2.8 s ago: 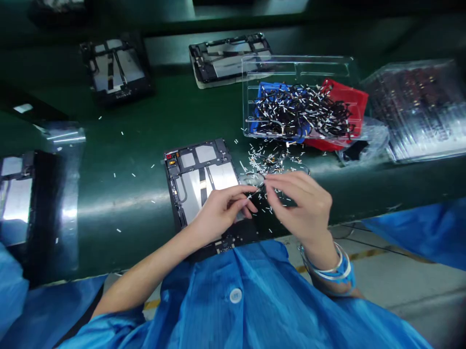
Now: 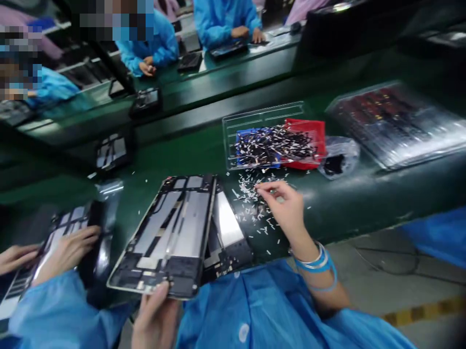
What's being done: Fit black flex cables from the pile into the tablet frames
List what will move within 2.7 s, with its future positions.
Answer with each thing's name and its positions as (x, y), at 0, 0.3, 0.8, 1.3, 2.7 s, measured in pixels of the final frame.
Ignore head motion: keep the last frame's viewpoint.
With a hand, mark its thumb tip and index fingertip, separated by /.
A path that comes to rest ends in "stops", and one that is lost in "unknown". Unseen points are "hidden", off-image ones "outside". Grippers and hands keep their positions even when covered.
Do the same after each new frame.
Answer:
tablet frame on cream pad: hidden (206, 241) (220, 234) stops
black flex cable: (255, 189) (254, 190) (177, 245) (180, 239) (182, 235)
right hand: (260, 189)/(259, 190) (254, 192)/(259, 191) (176, 239)/(180, 232) (178, 228)/(180, 226) (182, 223)/(184, 224)

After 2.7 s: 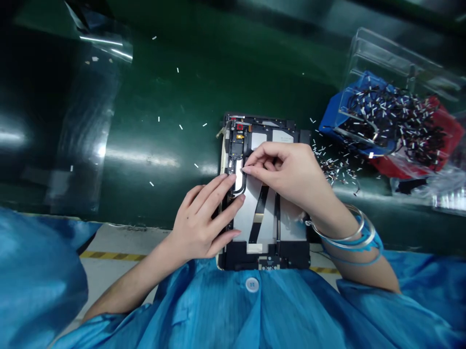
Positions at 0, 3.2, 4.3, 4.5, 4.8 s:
tablet frame on cream pad: (265, 194) outside hidden hidden hidden
black flex cable: hidden (347, 176) outside (416, 176) (364, 173)
left hand: (239, 229)/(244, 198) outside (413, 160)/(436, 137) (402, 180)/(394, 187) (362, 176)/(367, 182)
right hand: (243, 168)/(246, 170) (362, 178)/(351, 180) outside (432, 169)/(443, 164) (374, 173)/(368, 174)

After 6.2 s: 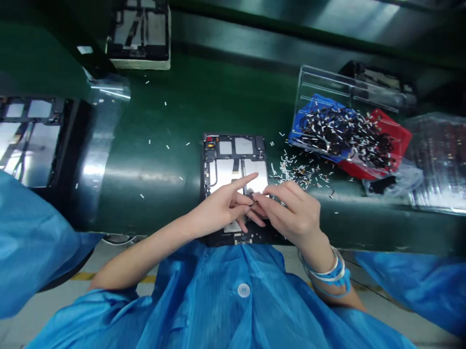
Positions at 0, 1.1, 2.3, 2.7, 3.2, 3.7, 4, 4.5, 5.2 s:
black flex cable: (253, 198) (212, 178) (215, 175) (215, 176) (217, 170) (215, 169) (216, 169) (216, 170) (210, 154)
left hand: (255, 212)/(260, 173) (193, 203)/(206, 192) (212, 210)/(214, 189) (212, 210)/(215, 190) (219, 214)/(223, 192) (218, 212)/(223, 192) (220, 213)/(224, 191) (218, 209)/(227, 187) (207, 214)/(187, 178)
right hand: (261, 199)/(255, 200) (214, 170)/(215, 173) (222, 180)/(218, 172) (225, 168)/(217, 162) (220, 160)/(220, 159) (213, 157)/(220, 159) (216, 157)/(219, 160) (229, 172)/(220, 165) (262, 191)/(261, 173)

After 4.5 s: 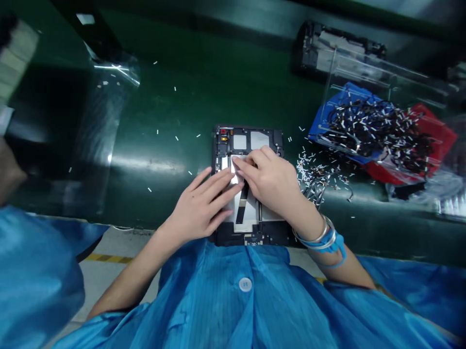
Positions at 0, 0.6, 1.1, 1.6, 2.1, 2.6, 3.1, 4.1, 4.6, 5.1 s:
tablet frame on black pad: (249, 186) (248, 179) (201, 76) outside stops
tablet frame on black pad: (342, 53) (342, 53) (342, 53) (342, 53) (342, 53) (342, 53) (342, 53) (342, 53) (308, 80) (268, 111)
black flex cable: (230, 167) (227, 151) hidden hidden hidden hidden hidden hidden hidden hidden
black flex cable: hidden hidden hidden (439, 127) (332, 174) (325, 186) (293, 178) (293, 181) (319, 160) (316, 182)
left hand: (231, 209)/(242, 187) (222, 216)/(200, 176) unknown
right hand: (244, 170)/(235, 162) (281, 194)/(279, 172) (367, 141)/(362, 144) (451, 125)/(445, 128) (344, 184)/(336, 191) (338, 191)/(336, 194) (307, 185)/(298, 185) (301, 182)/(290, 182) (322, 175)/(315, 163) (316, 181)/(306, 184)

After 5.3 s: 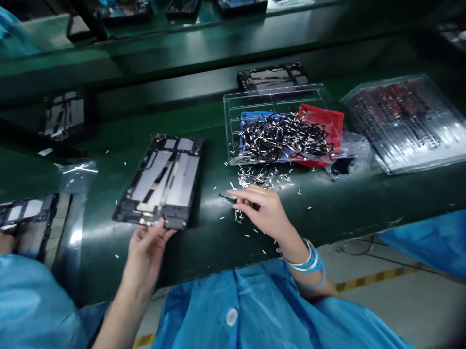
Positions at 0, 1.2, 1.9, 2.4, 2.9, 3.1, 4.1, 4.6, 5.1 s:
tablet frame on black pad: (162, 180) (193, 215) (193, 215) (193, 215) (193, 215) (193, 215) (179, 221) (124, 121) (112, 107)
black flex cable: (228, 198) (173, 215) (176, 211) (176, 208) (176, 206) (174, 204) (157, 206) hidden hidden
left hand: (166, 218)/(159, 225) (168, 246)/(171, 228) (180, 246)/(176, 223) (178, 247)/(180, 222) (176, 246)/(181, 226) (177, 246)/(181, 226) (158, 272)/(148, 243) (110, 137)/(108, 130) (116, 123)/(99, 112)
right hand: (233, 201)/(227, 197) (170, 210)/(172, 208) (174, 206)/(178, 205) (177, 204)/(179, 205) (177, 202)/(178, 202) (180, 201)/(178, 196) (209, 223)/(213, 205) (274, 148)/(268, 150) (253, 148)/(253, 152)

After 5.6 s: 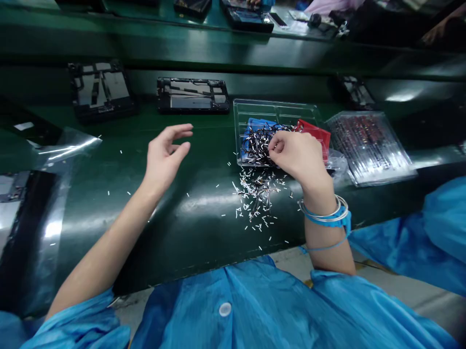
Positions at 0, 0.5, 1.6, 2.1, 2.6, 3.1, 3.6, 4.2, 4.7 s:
tablet frame on black pad: (194, 95) (194, 95) (194, 95) (194, 95) (198, 157) (201, 194) (203, 218) stops
black flex cable: (269, 149) (250, 204) (222, 203) (224, 198) (248, 180) (273, 179) (214, 225) (178, 221) (178, 218)
left hand: (193, 142)/(191, 128) (246, 203)/(242, 213) (223, 211)/(226, 188) (218, 202)/(217, 179) unknown
right hand: (278, 152)/(268, 153) (254, 204)/(257, 207) (224, 210)/(220, 213) (235, 197)/(227, 199) (256, 187)/(250, 180) (277, 180)/(279, 176) (217, 216)/(220, 213) (176, 218)/(176, 216) (178, 213)/(183, 212)

